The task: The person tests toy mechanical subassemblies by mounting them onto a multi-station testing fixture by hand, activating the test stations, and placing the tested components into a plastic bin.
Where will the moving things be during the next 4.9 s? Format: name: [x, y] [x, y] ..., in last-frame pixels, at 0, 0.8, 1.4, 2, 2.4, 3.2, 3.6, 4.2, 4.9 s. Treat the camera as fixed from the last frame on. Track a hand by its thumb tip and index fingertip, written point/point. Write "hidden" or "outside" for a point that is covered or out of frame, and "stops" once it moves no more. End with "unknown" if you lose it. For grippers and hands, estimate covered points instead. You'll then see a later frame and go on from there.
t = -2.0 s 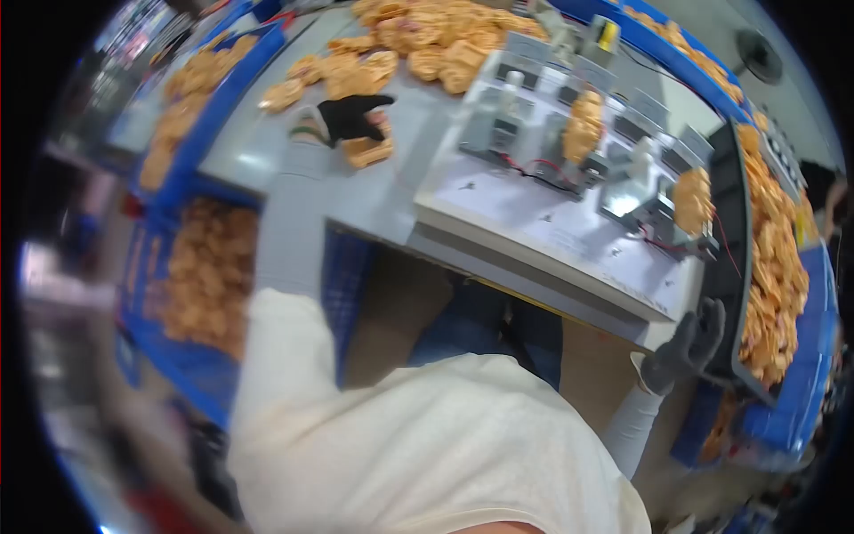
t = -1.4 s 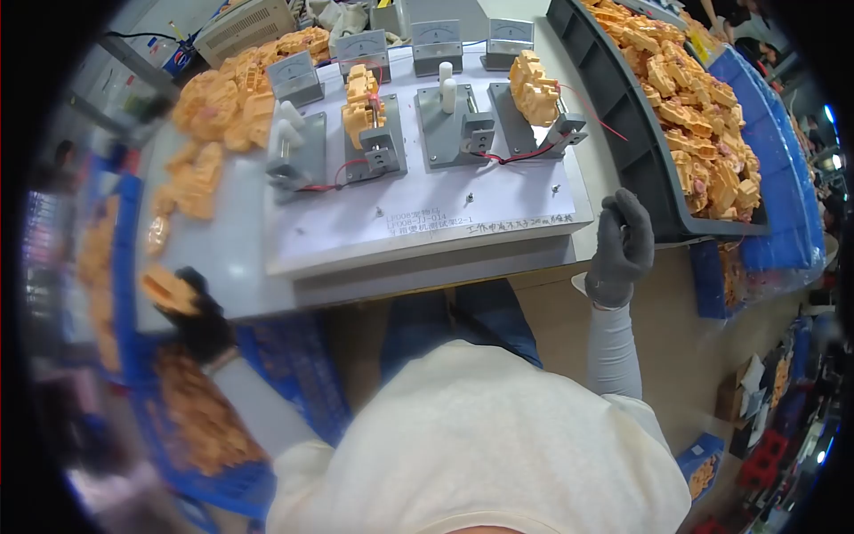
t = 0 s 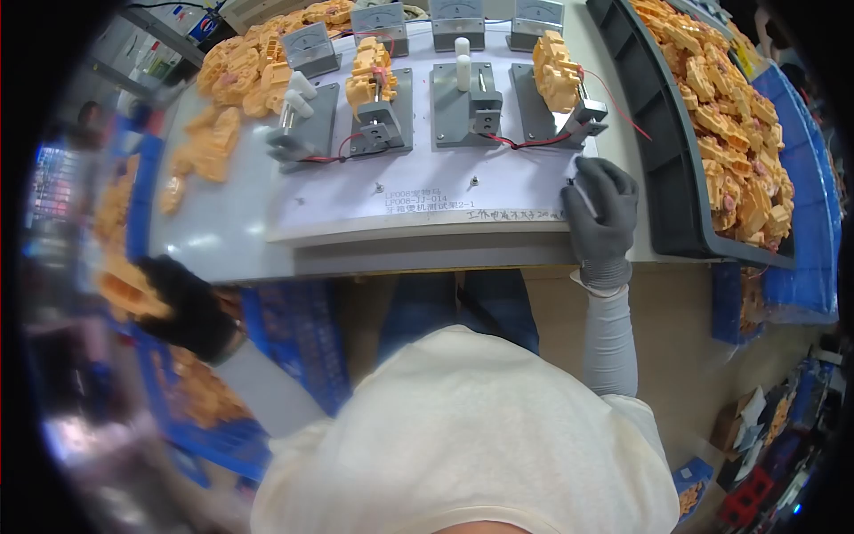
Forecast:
orange plastic toy gearbox: [131, 290] [161, 291] [190, 292] [341, 314] [353, 303] [304, 132] [306, 141] [360, 131] [355, 142]
left hand: [134, 316]/[139, 274] [158, 317]/[159, 277] [169, 314]/[187, 293] [299, 307]/[334, 255] [312, 302]/[351, 235] [311, 152]/[333, 113] [287, 166]/[314, 108] [339, 134]/[362, 107] [336, 151]/[365, 99]
right hand: [578, 186]/[582, 164] [578, 182]/[587, 154] [612, 195]/[616, 168] [631, 195]/[625, 176] stops

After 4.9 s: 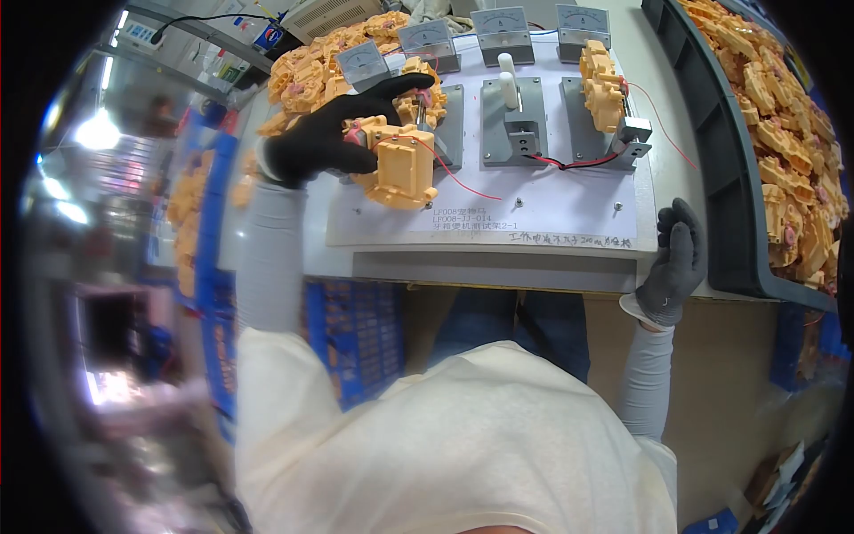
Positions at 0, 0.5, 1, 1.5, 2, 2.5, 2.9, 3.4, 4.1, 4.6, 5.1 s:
orange plastic toy gearbox: [394, 164] [389, 166] [393, 170] [389, 161] [383, 153] [480, 267] [591, 278] [602, 271] [633, 269] [632, 266] [548, 212]
orange plastic toy gearbox: [602, 85] [602, 85] [602, 85] [602, 85] [602, 85] [602, 85] [602, 85] [602, 85] [601, 79] outside hidden
left hand: [374, 173]/[402, 123] [368, 167]/[392, 135] [377, 178]/[394, 141] [364, 171]/[389, 128] [357, 160]/[403, 116] [448, 258]/[490, 209] [567, 295]/[586, 247] [584, 288]/[605, 237] [616, 275]/[636, 214] [618, 273]/[645, 211] [517, 209]/[531, 188]
right hand: [680, 226]/[677, 203] [682, 226]/[680, 203] [683, 227]/[680, 203] [682, 228]/[678, 204] [683, 227]/[679, 204] [681, 225]/[679, 202] [695, 219]/[699, 196] [615, 218]/[618, 190] [594, 89]/[608, 27] outside unknown

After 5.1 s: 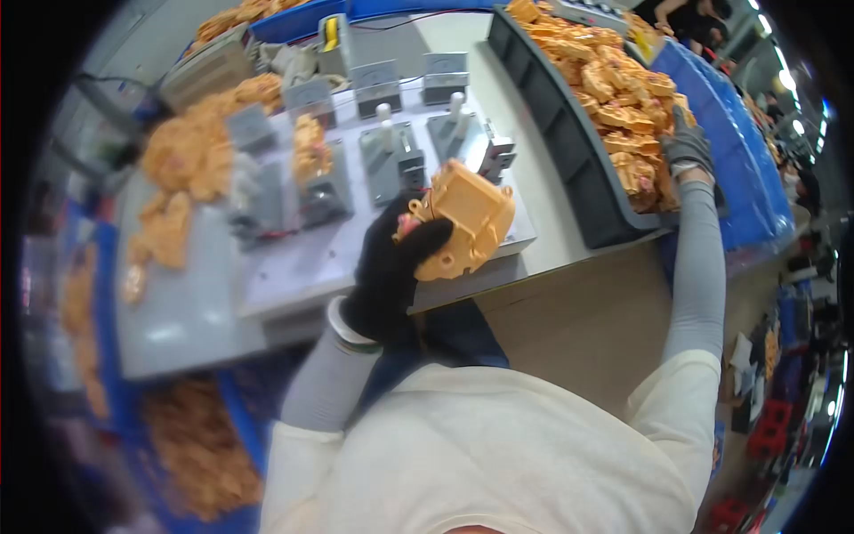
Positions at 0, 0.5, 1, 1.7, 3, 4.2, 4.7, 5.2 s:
orange plastic toy gearbox: [458, 220] [475, 204] [480, 66] [475, 111] stops
orange plastic toy gearbox: [166, 243] [166, 243] [166, 243] [166, 243] [166, 243] [170, 238] [144, 274] [293, 315]
left hand: [440, 218]/[443, 203] [454, 190]/[450, 145] [508, 86]/[492, 56] [544, 160]/[540, 104] [344, 245]/[335, 247] [172, 225]/[165, 224] [126, 281]/[134, 257] [268, 361]/[254, 279]
right hand: [670, 136]/[683, 110] [499, 182]/[513, 152] [502, 174]/[518, 169] [520, 179]/[537, 159] [555, 200]/[541, 190] [553, 202]/[543, 193] [552, 235]/[550, 217] [297, 342]/[290, 267]

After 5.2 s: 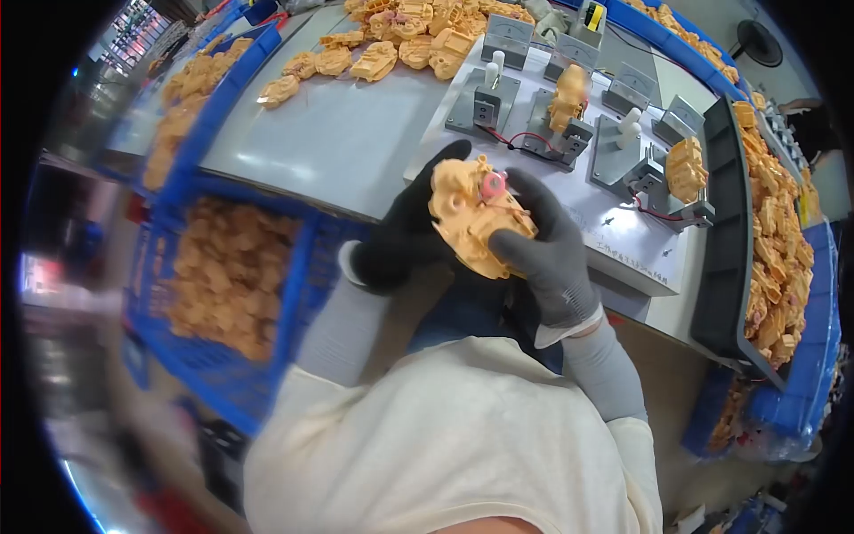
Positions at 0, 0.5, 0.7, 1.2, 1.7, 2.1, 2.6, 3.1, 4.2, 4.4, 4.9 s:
orange plastic toy gearbox: [480, 216] [464, 238] [337, 182] [270, 132] [329, 143] [457, 183] [584, 201] [556, 195] [498, 106] [537, 49] [586, 62]
left hand: [453, 240]/[468, 159] [439, 260]/[455, 200] [353, 183]/[354, 150] [259, 163]/[292, 130] [289, 176]/[342, 132] [444, 190]/[453, 151] [574, 206]/[582, 139] [557, 206]/[560, 152] [498, 114]/[478, 87] [538, 38]/[525, 16] [613, 85]/[603, 55]
right hand: [494, 243]/[510, 175] [493, 230]/[503, 165] [529, 275]/[542, 242] [561, 285]/[575, 269] [563, 256]/[573, 238] [544, 190]/[554, 172] [615, 125]/[618, 100] [572, 98]/[573, 88] [730, 220]/[738, 188] [572, 167]/[585, 134] [551, 174]/[568, 145]

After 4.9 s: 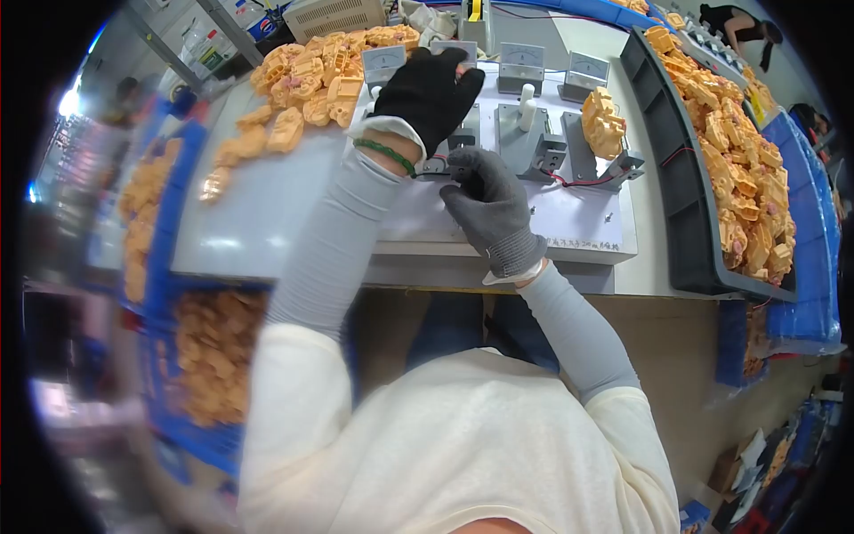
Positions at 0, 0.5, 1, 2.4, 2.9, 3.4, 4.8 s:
orange plastic toy gearbox: [451, 64] [450, 105] stops
orange plastic toy gearbox: [284, 131] [284, 131] [280, 125] [296, 201] [296, 201] [303, 192] [416, 216]
left hand: [479, 76]/[462, 50] [414, 77]/[407, 51] [310, 127]/[289, 112] [461, 215]/[451, 182] [429, 208]/[422, 186] [314, 190]/[297, 176] [327, 205]/[379, 174]
right hand: [446, 192]/[451, 158] [466, 202]/[466, 177] [450, 225]/[444, 210] [638, 237]/[647, 225] [637, 243]/[647, 230] [639, 252]/[646, 239] [434, 282]/[447, 211]

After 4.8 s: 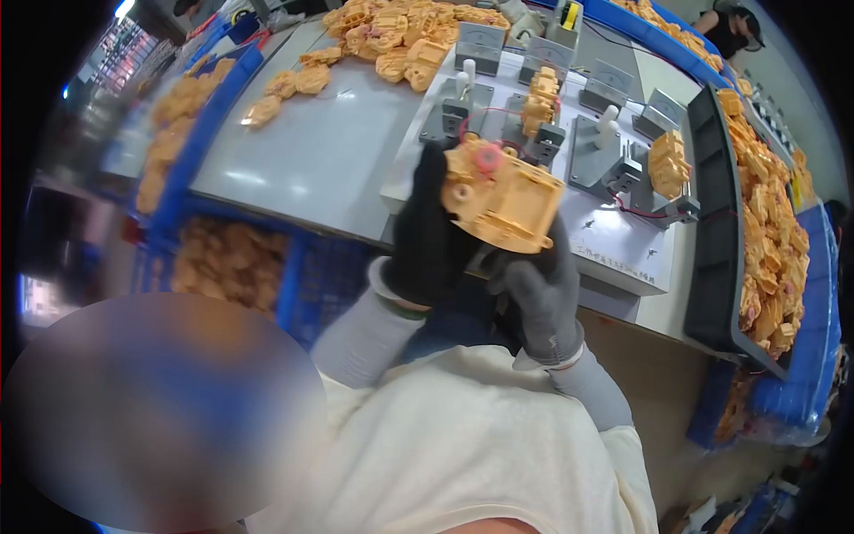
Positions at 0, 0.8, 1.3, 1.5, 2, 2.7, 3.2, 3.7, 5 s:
orange plastic toy gearbox: [669, 163] [669, 163] [669, 163] [669, 163] [669, 163] [669, 163] [765, 130] hidden hidden
orange plastic toy gearbox: [500, 195] [443, 239] [345, 159] [371, 184] [518, 265] [685, 269] [678, 277] [660, 254] [683, 185]
left hand: [416, 155]/[480, 142] [436, 245]/[434, 196] [314, 183]/[351, 141] [349, 203]/[376, 152] [534, 292]/[551, 209] [675, 284]/[699, 237] [674, 287]/[700, 229] [663, 270]/[667, 212] [713, 169]/[701, 126]
right hand: [509, 265]/[526, 200] [539, 287]/[540, 227] [669, 290]/[674, 271] [680, 285]/[685, 268] [654, 263]/[672, 239] [704, 194]/[710, 169] [780, 152]/[799, 134] [798, 337]/[800, 335] [684, 246]/[707, 234]

